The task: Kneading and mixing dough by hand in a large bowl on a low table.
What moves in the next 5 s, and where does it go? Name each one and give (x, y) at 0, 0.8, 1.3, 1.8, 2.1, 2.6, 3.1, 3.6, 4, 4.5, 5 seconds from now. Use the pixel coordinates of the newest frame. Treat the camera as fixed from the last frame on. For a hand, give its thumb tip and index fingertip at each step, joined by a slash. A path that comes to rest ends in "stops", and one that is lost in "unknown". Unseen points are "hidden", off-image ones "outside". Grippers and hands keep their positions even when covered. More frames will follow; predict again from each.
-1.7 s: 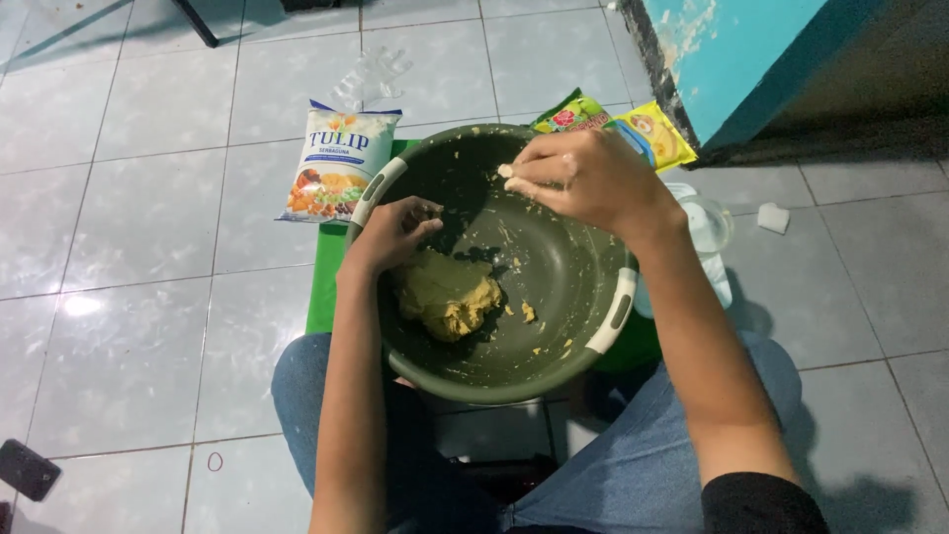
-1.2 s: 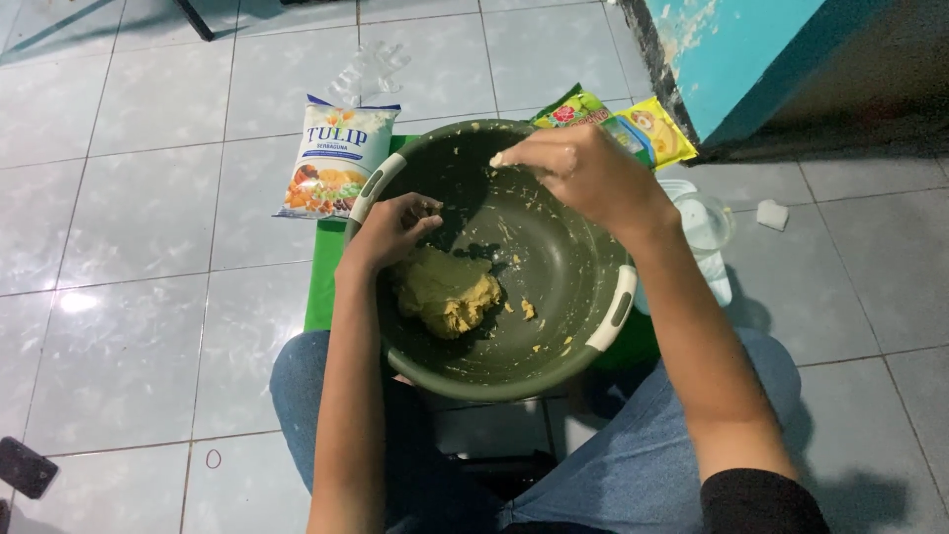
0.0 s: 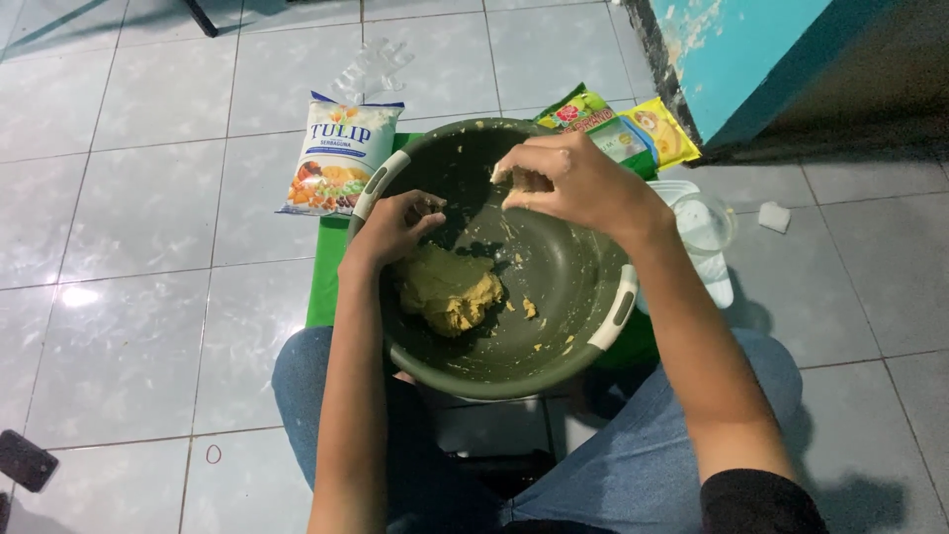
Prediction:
right hand: (504, 201)/(499, 178) (519, 186)/(508, 160) (533, 170)/(501, 151) (542, 170)/(503, 156) (543, 173)/(499, 161) (531, 173)/(510, 149) (541, 173)/(504, 139) (527, 181)/(509, 143) (529, 180)/(508, 145) (522, 185)/(518, 163) (525, 170)/(520, 168)

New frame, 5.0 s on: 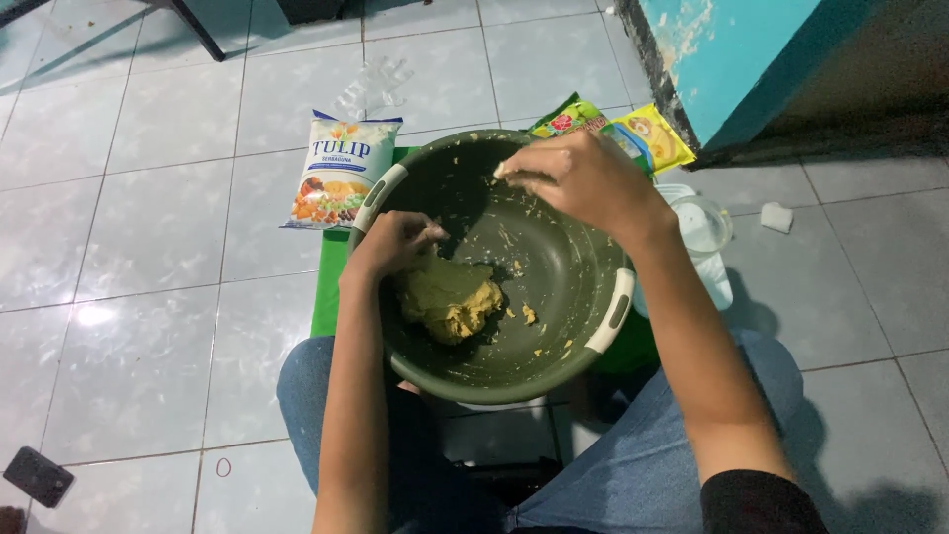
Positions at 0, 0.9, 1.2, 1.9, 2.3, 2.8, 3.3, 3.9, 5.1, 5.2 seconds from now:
small piece of yellow dough: hidden hidden hidden (485, 232) (488, 272) (514, 188) (520, 270) (504, 297) (489, 251) (489, 218)
left hand: (447, 235)/(441, 235) (436, 257)/(441, 247) (441, 256)/(443, 246) (437, 251)/(437, 243) (441, 251)/(436, 245) (439, 252)/(436, 242) (447, 252)/(442, 243) (446, 252)/(440, 243) stops
right hand: (515, 179)/(510, 177) (501, 310)/(481, 272) (491, 303)/(484, 281) (476, 311)/(477, 240) (501, 307)/(478, 254) (514, 211)/(509, 170) (524, 275)/(506, 229) (518, 323)/(510, 296) (496, 279)/(484, 252) (491, 241)/(479, 215)

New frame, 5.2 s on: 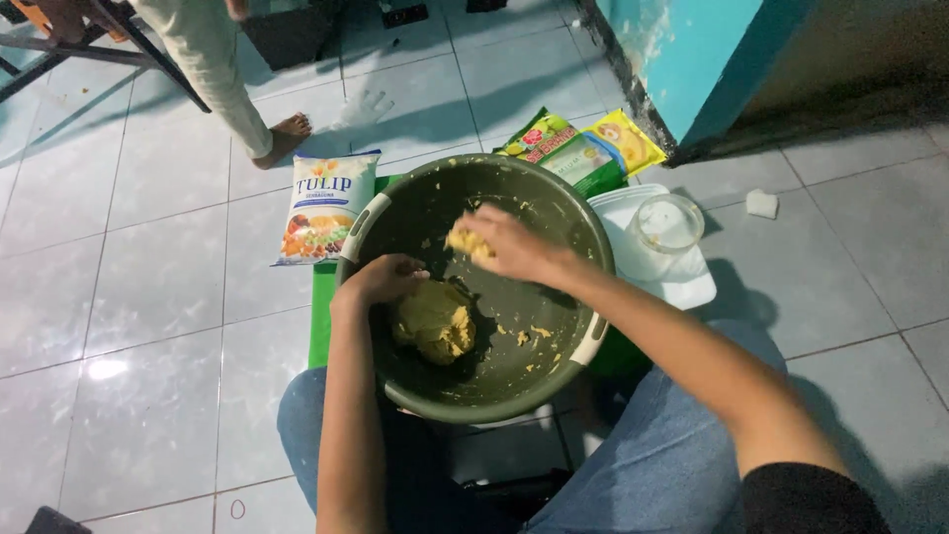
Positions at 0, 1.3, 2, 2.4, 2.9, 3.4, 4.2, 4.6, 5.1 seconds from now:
small piece of yellow dough: (469, 240) (502, 200) (485, 296) (488, 285) (495, 319) (496, 324) (520, 321) (511, 317) (509, 327)
right hand: (472, 263)/(458, 238) (497, 228)/(503, 187) (510, 309)/(481, 278) (503, 301)/(488, 285) (544, 372)/(536, 361) (515, 338)/(487, 308) (511, 329)/(505, 275) (523, 334)/(520, 312) (526, 382)/(543, 372)

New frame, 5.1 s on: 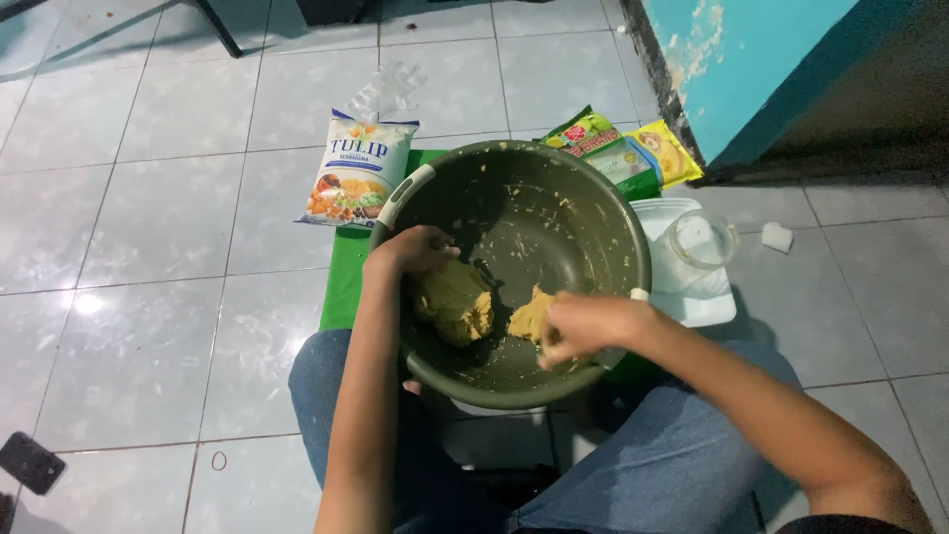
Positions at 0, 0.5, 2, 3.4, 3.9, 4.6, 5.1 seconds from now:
small piece of yellow dough: (532, 317) (518, 324) (532, 221) (473, 240) (549, 179) (512, 255) (535, 260)
right hand: (543, 374)/(559, 366) (533, 345)/(514, 306) (537, 216)/(523, 202) (474, 253)/(472, 226) (533, 226)/(532, 202) (512, 265)/(514, 251) (530, 310)/(533, 282)

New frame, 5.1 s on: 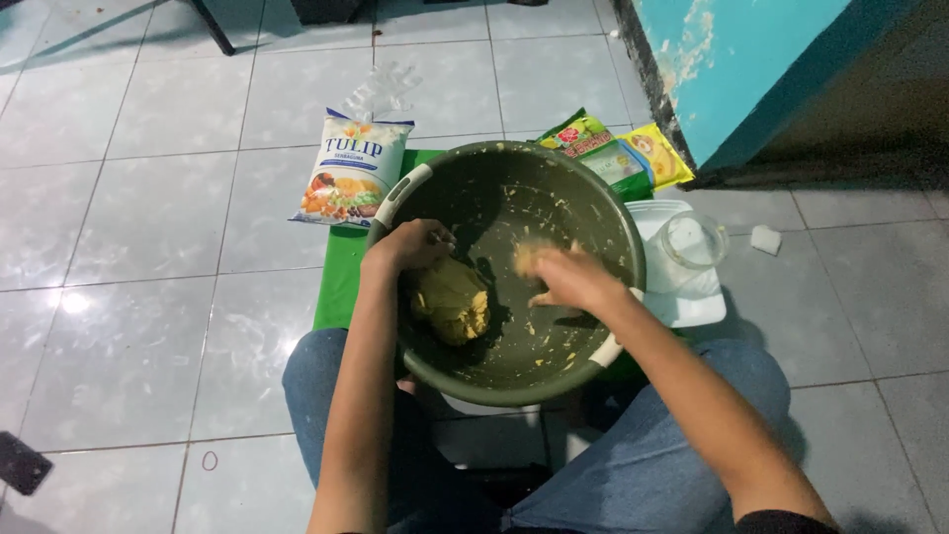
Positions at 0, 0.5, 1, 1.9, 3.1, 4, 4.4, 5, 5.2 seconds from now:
small piece of yellow dough: (529, 260) (542, 272) (542, 272) (542, 272) (519, 299) (518, 271) (511, 275) (541, 261) (530, 267)
left hand: (447, 248)/(447, 239) (445, 292)/(443, 260) (440, 300)/(439, 275) (451, 262)/(445, 249) (455, 266)/(451, 266) stops
right hand: (525, 309)/(528, 281) (521, 225)/(520, 217) (530, 235)/(531, 231) (541, 191)/(533, 176) (517, 329)/(497, 291) (525, 280)/(503, 237) (519, 289)/(506, 271) (560, 275)/(552, 243) (519, 301)/(513, 238)

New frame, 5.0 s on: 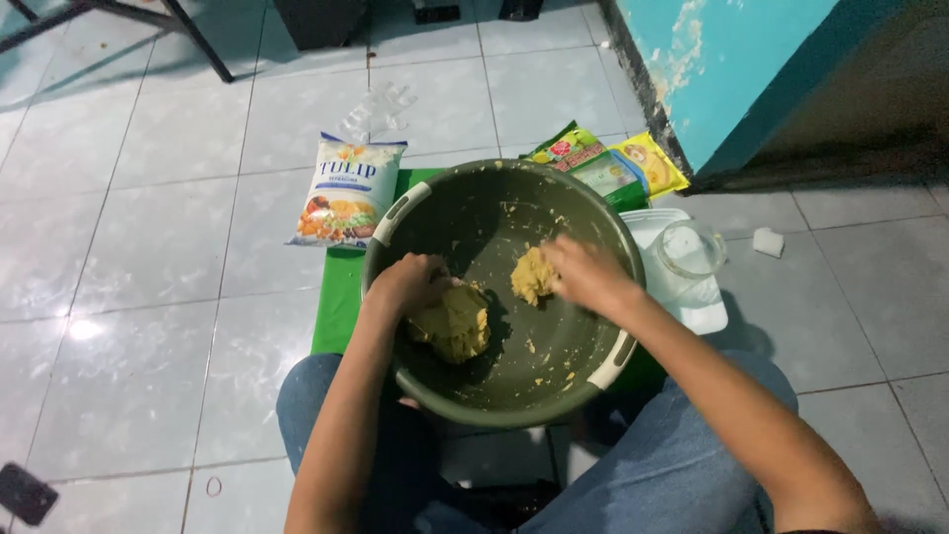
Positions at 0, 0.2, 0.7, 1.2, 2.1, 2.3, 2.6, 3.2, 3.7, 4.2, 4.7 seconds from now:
small piece of yellow dough: (534, 274) (524, 281) (531, 233) (519, 288) (536, 285) (533, 288) (529, 293) (528, 262) (536, 303) stops
left hand: (447, 284)/(441, 276) (448, 282)/(443, 279) (450, 279)/(443, 274) (453, 279)/(445, 275) (453, 285)/(450, 280) (452, 280)/(449, 275) (448, 282)/(446, 274) (450, 277)/(449, 272) (428, 310)/(427, 309) (427, 309)/(422, 308) (445, 320)/(428, 316)
right hand: (553, 288)/(545, 256) (513, 314)/(506, 251) (526, 257)/(528, 218) (530, 306)/(507, 254) (558, 337)/(561, 317) (527, 305)/(511, 247) (535, 315)/(515, 268) (534, 313)/(526, 259) (514, 262)/(517, 260) (525, 270)/(533, 271) (526, 250)/(524, 245)

